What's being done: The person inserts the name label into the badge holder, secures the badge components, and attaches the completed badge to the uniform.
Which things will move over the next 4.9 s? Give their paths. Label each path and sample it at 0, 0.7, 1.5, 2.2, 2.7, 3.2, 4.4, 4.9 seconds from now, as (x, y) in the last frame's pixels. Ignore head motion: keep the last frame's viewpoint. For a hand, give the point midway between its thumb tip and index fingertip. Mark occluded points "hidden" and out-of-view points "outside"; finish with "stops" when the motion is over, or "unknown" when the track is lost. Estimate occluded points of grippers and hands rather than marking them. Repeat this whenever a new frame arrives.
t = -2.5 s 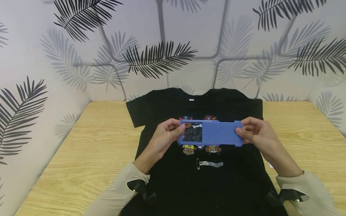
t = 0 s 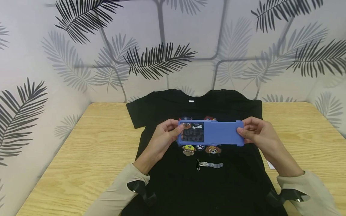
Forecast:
blue badge holder back cover: (224, 133) (225, 132) (226, 132) (226, 132) (227, 130) (230, 131) (225, 150) (225, 149)
right hand: (235, 126) (235, 126) (236, 126) (236, 125) (237, 125) (240, 126) (233, 142) (232, 142)

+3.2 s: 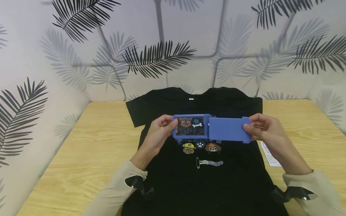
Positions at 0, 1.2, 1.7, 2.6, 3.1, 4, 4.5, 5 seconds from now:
blue badge holder back cover: (229, 130) (225, 149) (224, 148) (219, 147) stops
right hand: (239, 124) (233, 140) (231, 140) (227, 141) (227, 141) (226, 142) (233, 139) (262, 137)

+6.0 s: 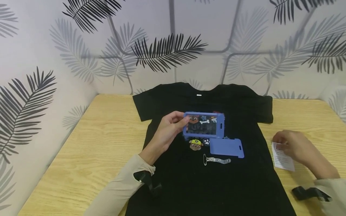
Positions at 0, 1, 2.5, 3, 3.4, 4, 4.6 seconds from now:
white printed ID card label: (283, 157) (288, 151) (249, 136) (247, 132) (244, 131) (237, 129) (233, 129)
right hand: (268, 142) (284, 138) (254, 130) (253, 129) (251, 128) (245, 125) (241, 125)

